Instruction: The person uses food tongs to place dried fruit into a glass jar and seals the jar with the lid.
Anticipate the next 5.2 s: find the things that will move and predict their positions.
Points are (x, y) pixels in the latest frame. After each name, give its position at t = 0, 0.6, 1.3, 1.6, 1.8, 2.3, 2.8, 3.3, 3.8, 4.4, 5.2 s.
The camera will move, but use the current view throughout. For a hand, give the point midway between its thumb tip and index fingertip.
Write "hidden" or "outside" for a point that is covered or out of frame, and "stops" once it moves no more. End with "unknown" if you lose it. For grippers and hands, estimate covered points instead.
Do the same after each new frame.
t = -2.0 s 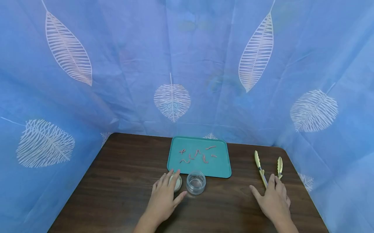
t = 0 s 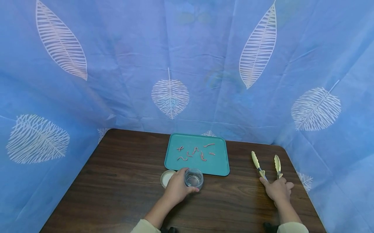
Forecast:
yellow-tipped metal food tongs: (269, 173) (261, 171) (237, 174) (229, 175) (226, 175) (221, 173) (219, 173) (218, 173) (221, 178) (219, 189) (219, 190)
curved dried fruit strip: (202, 158) (202, 158) (202, 158) (202, 158) (202, 158) (202, 158) (201, 157) (201, 157) (201, 159) (196, 169) (192, 179)
right hand: (276, 181) (269, 175) (247, 179) (239, 179) (235, 178) (229, 176) (227, 178) (227, 179) (231, 185) (230, 197) (230, 197)

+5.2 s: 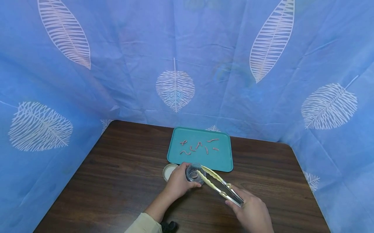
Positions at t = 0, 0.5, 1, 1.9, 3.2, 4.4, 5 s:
yellow-tipped metal food tongs: (223, 187) (221, 185) (224, 176) (223, 167) (221, 165) (222, 169) (220, 178)
thin dried fruit strip: (207, 150) (207, 150) (207, 150) (207, 150) (205, 150) (203, 150) (199, 158)
right hand: (233, 194) (231, 192) (233, 182) (231, 172) (229, 172) (231, 176) (229, 186)

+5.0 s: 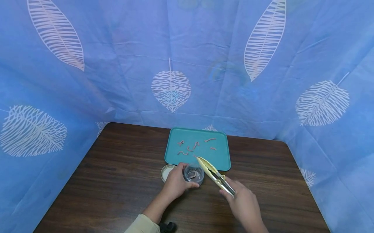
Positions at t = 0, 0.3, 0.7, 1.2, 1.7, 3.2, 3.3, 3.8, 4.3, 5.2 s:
yellow-tipped metal food tongs: (217, 177) (216, 181) (216, 185) (217, 186) (220, 186) (229, 169) (228, 168) (225, 166) stops
thin dried fruit strip: (196, 157) (194, 160) (193, 165) (193, 167) hidden hidden hidden hidden hidden hidden
right hand: (227, 185) (226, 188) (226, 193) (227, 194) (230, 192) (237, 176) (237, 174) (234, 172) stops

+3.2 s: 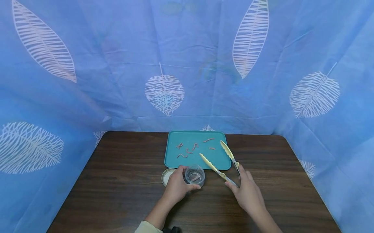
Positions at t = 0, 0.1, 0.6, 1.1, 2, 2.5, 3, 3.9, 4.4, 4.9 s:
yellow-tipped metal food tongs: (228, 168) (227, 167) (225, 165) (223, 161) (224, 163) (224, 166) (222, 170) (211, 185) (213, 186) (218, 185)
short dried fruit strip: (212, 148) (212, 148) (212, 148) (212, 148) (211, 148) (209, 149) (204, 150) (190, 165) hidden hidden
right hand: (236, 174) (236, 172) (233, 171) (232, 168) (234, 170) (232, 174) (230, 179) (222, 194) (223, 196) (227, 193)

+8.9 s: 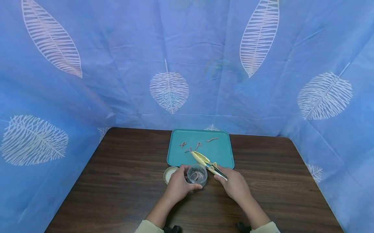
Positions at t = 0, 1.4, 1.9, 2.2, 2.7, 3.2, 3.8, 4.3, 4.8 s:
yellow-tipped metal food tongs: (210, 166) (226, 187) (228, 190) (227, 189) (224, 186) (228, 176) (223, 161) (217, 157) (213, 158)
wavy dried fruit strip: (189, 151) (199, 167) (199, 172) (198, 175) (198, 175) (198, 175) hidden hidden hidden
right hand: (221, 171) (236, 195) (238, 198) (236, 196) (235, 192) (238, 183) (233, 167) (227, 163) (223, 163)

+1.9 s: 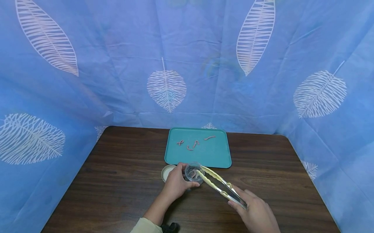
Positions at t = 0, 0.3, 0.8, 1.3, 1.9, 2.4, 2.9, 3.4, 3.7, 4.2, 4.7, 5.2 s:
yellow-tipped metal food tongs: (225, 188) (224, 186) (221, 184) (225, 174) (220, 159) (215, 155) (210, 156) (209, 156) (210, 156) (209, 155) (210, 156) (215, 158)
right hand: (234, 195) (233, 193) (232, 190) (235, 180) (230, 165) (224, 161) (220, 161) (220, 161) (220, 162) (220, 162) (221, 162) (226, 167)

